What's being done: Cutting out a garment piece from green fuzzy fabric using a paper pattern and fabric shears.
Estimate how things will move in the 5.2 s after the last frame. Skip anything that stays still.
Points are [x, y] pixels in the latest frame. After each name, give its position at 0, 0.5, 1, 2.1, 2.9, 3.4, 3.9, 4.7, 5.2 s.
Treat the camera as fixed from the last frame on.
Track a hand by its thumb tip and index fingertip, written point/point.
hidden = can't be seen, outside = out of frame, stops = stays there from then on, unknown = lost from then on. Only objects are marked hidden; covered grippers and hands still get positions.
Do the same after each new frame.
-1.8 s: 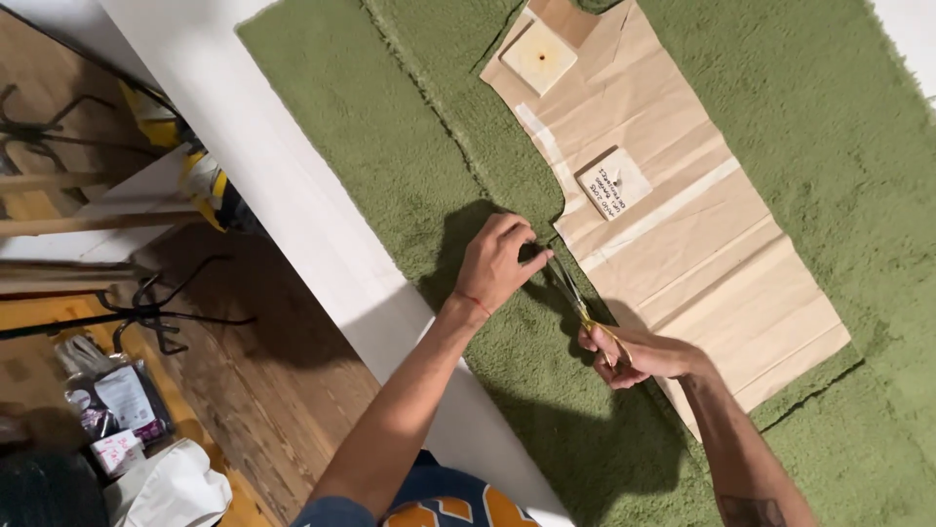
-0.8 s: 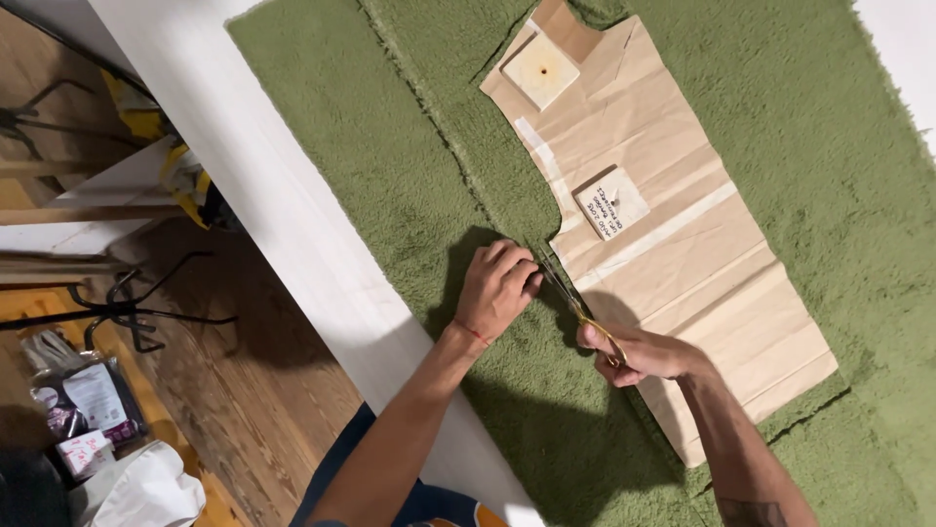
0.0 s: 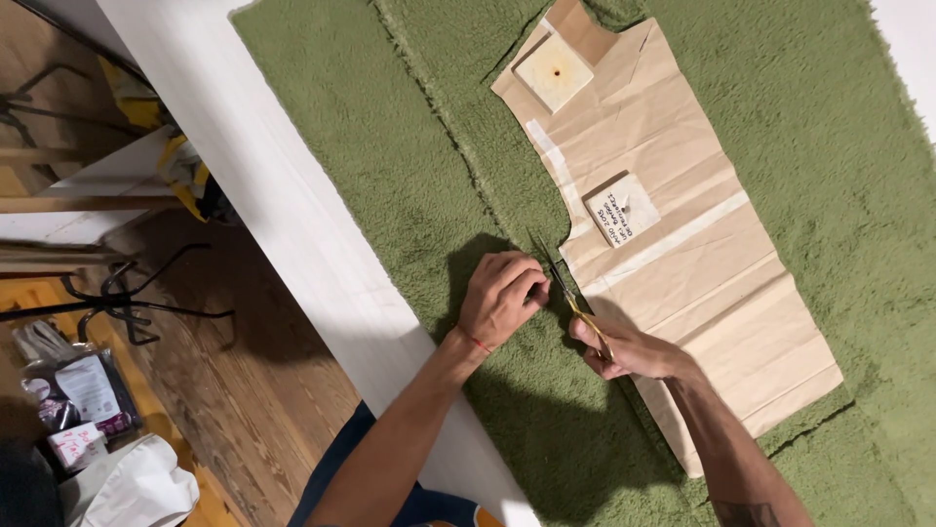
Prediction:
gold-handled fabric shears: [576, 306] [575, 305] [574, 307] [567, 317] [504, 340] [503, 338] [508, 335] [524, 328] [529, 324]
left hand: [543, 287]/[539, 280] [542, 282]/[541, 266] [530, 286]/[539, 273] [541, 288]/[541, 276] [496, 322]/[521, 302] [498, 317]/[524, 302] [501, 316]/[524, 301] [501, 310]/[517, 293] [495, 306]/[511, 290]
right hand: [583, 326]/[580, 340] [578, 331]/[571, 340] [578, 333]/[567, 335] [569, 337]/[556, 348] [488, 349]/[467, 354] [483, 343]/[465, 345] [491, 341]/[471, 345] [509, 341]/[487, 346] [523, 338]/[503, 351]

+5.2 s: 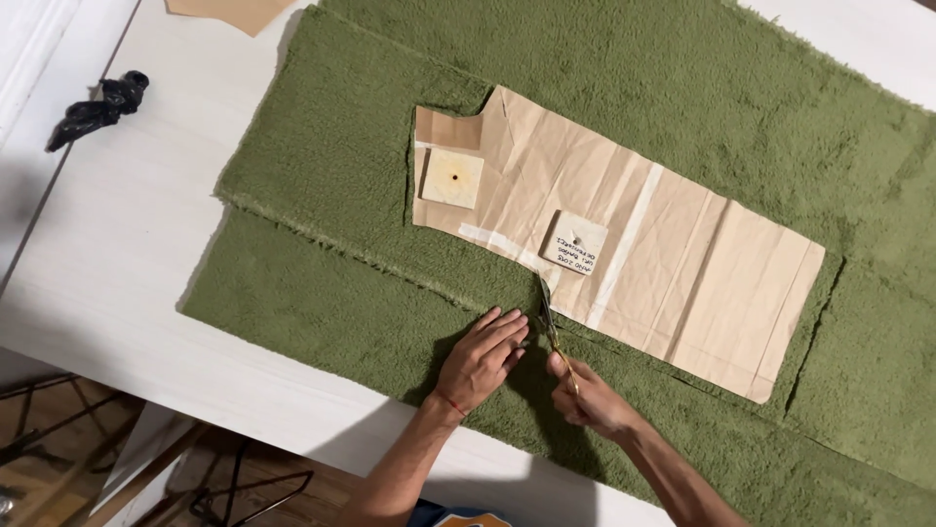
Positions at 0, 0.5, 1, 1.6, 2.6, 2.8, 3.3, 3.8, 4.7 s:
gold-handled fabric shears: [554, 340] [547, 333] [538, 325] [536, 319] [523, 294] [524, 292] [512, 284] [500, 275] [481, 265]
left hand: [521, 350]/[524, 328] [504, 358]/[508, 332] [490, 358]/[489, 334] [504, 358]/[482, 306] [498, 352]/[484, 314] [498, 354]/[484, 319] [498, 353]/[482, 314] [499, 353]/[483, 316] [498, 355]/[481, 322]
right hand: [559, 357]/[548, 374] [562, 357]/[551, 367] [552, 350]/[543, 363] [557, 342]/[547, 344] [551, 311]/[560, 327] [542, 307]/[554, 324] [537, 299]/[555, 313] [520, 289]/[534, 308] [502, 275]/[517, 287]

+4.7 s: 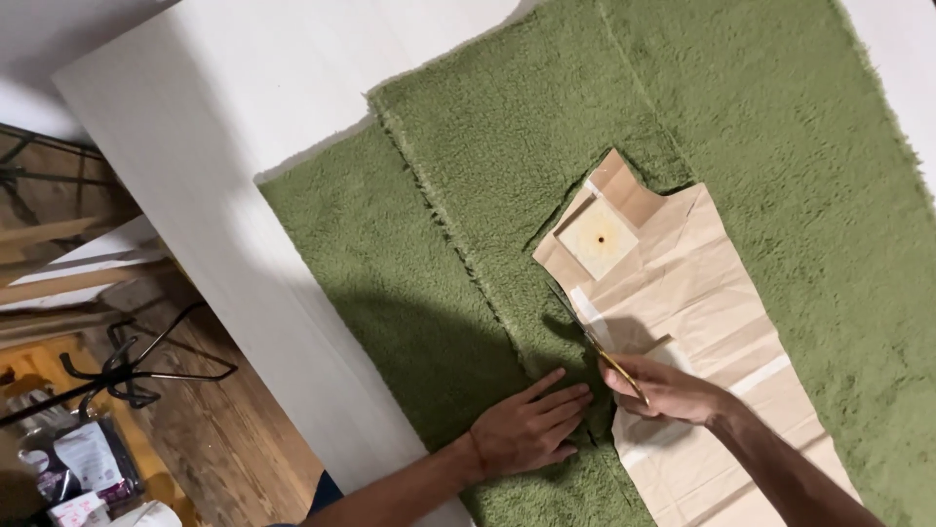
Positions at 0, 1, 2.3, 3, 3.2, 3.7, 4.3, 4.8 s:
gold-handled fabric shears: [598, 347] [584, 320] [563, 297] [591, 311] [606, 343] [550, 489] outside outside
plain square pattern weight: [598, 239] [598, 239] [598, 239] [598, 239] [598, 239] [654, 276] [606, 324] [515, 378]
square pattern weight with black writing: [665, 357] [665, 357] [665, 357] [665, 357] [665, 357] [665, 357] [710, 410] outside
left hand: [571, 452]/[579, 411] [576, 453]/[586, 417] [578, 460]/[589, 420] [604, 453]/[606, 418] [572, 312]/[566, 279] [644, 295]/[682, 261] [560, 332]/[625, 289] [493, 335]/[547, 294]
right hand: [615, 375]/[613, 391] [604, 353]/[596, 366] [580, 329]/[574, 335] [585, 341]/[573, 338] [593, 368]/[584, 371] [522, 485]/[537, 451] [655, 409]/[716, 368] [580, 494]/[628, 454]

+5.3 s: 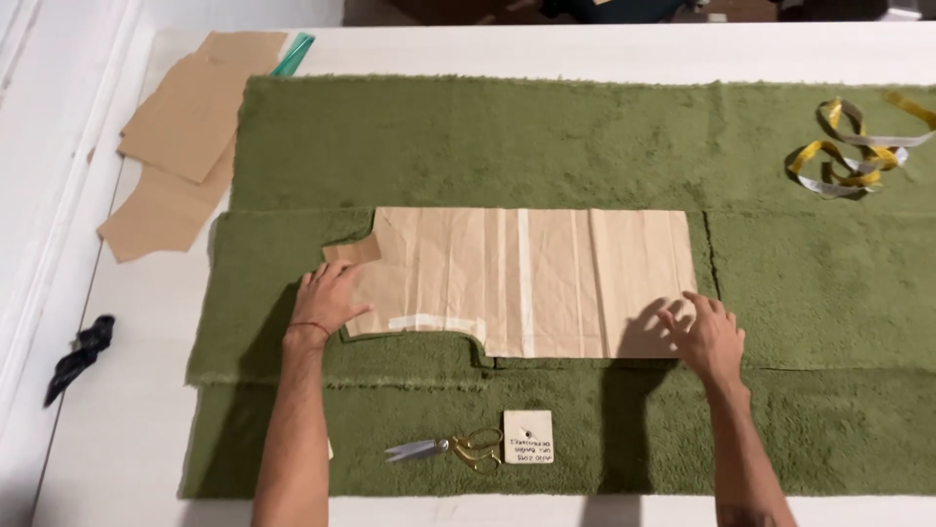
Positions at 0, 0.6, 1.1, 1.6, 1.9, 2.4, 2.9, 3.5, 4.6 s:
creased brown paper pattern with white tape: [526, 283] [524, 288] [532, 283] [452, 276] [257, 305] [108, 365] [171, 413] stops
cut piece of green fuzzy fabric: hidden hidden hidden hidden [412, 287] [412, 287] [427, 283] [411, 255] [452, 267]
left hand: [369, 309]/[358, 265] [364, 303]/[333, 252] [356, 278]/[323, 248] [346, 284]/[345, 287] [232, 404]/[145, 384] [192, 419]/[190, 405] [318, 349]/[283, 324] [375, 279]/[387, 274] [405, 269]/[404, 238]
right hand: [657, 319]/[683, 297] [688, 290]/[703, 289] [678, 294]/[697, 285] [488, 279]/[491, 280] [243, 483]/[241, 445] [413, 329]/[408, 308] [492, 238]/[499, 215] [492, 315]/[487, 298] [522, 264]/[531, 239]

